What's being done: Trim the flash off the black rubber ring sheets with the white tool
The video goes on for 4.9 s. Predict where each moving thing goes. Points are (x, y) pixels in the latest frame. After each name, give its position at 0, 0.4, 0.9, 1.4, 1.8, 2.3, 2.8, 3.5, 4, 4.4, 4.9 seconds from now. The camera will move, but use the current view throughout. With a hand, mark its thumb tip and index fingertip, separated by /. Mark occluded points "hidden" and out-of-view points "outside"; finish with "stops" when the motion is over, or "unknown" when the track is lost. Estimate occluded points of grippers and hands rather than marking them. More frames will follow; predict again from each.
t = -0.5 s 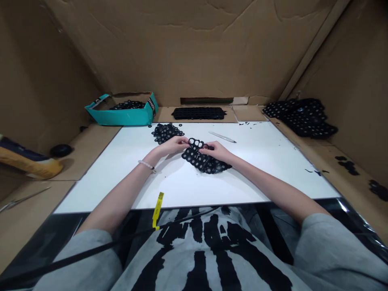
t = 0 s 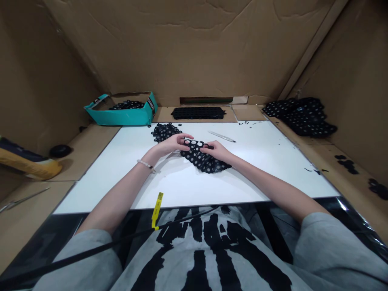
left hand: (190, 151)/(193, 140) (188, 146)/(189, 139) (169, 128)/(169, 128) (195, 146)/(196, 144) (194, 144)/(195, 143) (183, 135)/(183, 130) (181, 130)/(182, 134) (177, 128)/(180, 131) (203, 151)/(201, 148) (178, 130)/(179, 126) (201, 152)/(199, 147)

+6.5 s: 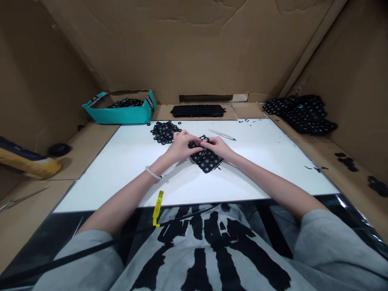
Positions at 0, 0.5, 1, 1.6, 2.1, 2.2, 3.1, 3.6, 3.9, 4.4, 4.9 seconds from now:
black rubber ring sheet: (204, 156) (200, 151) (199, 150) (201, 151) (199, 146) stops
left hand: (201, 146)/(201, 143) (175, 127)/(175, 127) (194, 139)/(194, 140) (200, 145)/(200, 141) (173, 127)/(176, 125) (179, 130)/(183, 126) (183, 134)/(184, 132) (202, 147)/(199, 145) (203, 145)/(200, 144) (186, 137)/(184, 135) (199, 149)/(199, 149)

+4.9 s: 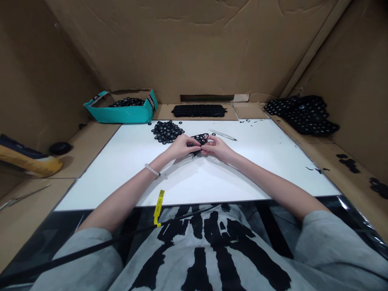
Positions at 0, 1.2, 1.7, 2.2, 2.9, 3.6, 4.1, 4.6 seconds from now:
small black rubber ring: (213, 134) (215, 135) (211, 130) (191, 124) (191, 124) (173, 121) hidden hidden
left hand: (200, 148)/(200, 148) (174, 130)/(175, 129) (174, 128)/(175, 125) (179, 134)/(182, 131) (178, 135)/(180, 133) (175, 142)/(178, 140) (189, 141)/(191, 139) (201, 150)/(201, 147)
right hand: (200, 148)/(205, 142) (218, 137)/(214, 137) (213, 132)/(209, 130) (216, 135)/(211, 134) (213, 128)/(209, 126) (174, 123)/(176, 122) (209, 139)/(216, 145) (210, 141)/(213, 141)

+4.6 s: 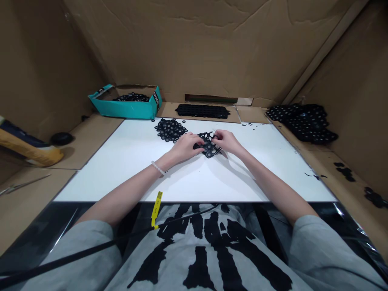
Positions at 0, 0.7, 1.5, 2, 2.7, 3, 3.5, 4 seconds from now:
left hand: (204, 150)/(204, 146) (205, 151)/(202, 149) (204, 149)/(200, 145) (204, 149)/(201, 146) (184, 129)/(186, 129) (185, 133)/(185, 130) (203, 145)/(200, 143) (181, 127)/(183, 128)
right hand: (213, 141)/(215, 142) (209, 145)/(211, 139) (202, 148)/(204, 142) (203, 146)/(205, 141) (204, 147)/(207, 140) (203, 147)/(208, 142) (204, 147)/(207, 141) (209, 148)/(209, 141)

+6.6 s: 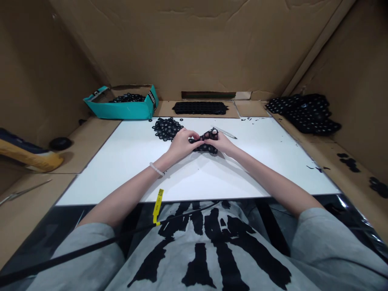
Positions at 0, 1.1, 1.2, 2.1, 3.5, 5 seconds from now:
left hand: (203, 142)/(200, 141) (196, 135)/(195, 136) (189, 130)/(189, 131) (199, 143)/(198, 140) (172, 120)/(174, 122) (198, 143)/(196, 142)

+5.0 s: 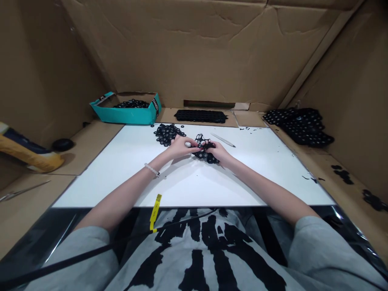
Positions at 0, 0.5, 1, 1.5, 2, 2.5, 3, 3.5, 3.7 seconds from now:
left hand: (199, 150)/(197, 148) (199, 149)/(198, 148) (178, 135)/(178, 133) (193, 140)/(193, 144) (192, 144)/(190, 142) (186, 136)/(187, 137) (195, 143)/(194, 144) (181, 133)/(181, 132) (174, 132)/(175, 131)
right hand: (206, 152)/(202, 145) (199, 149)/(202, 149) (205, 150)/(207, 146) (205, 149)/(205, 145) (207, 150)/(203, 143) (206, 150)/(205, 145) (202, 149)/(206, 144) (202, 147)/(208, 142) (203, 147)/(210, 142)

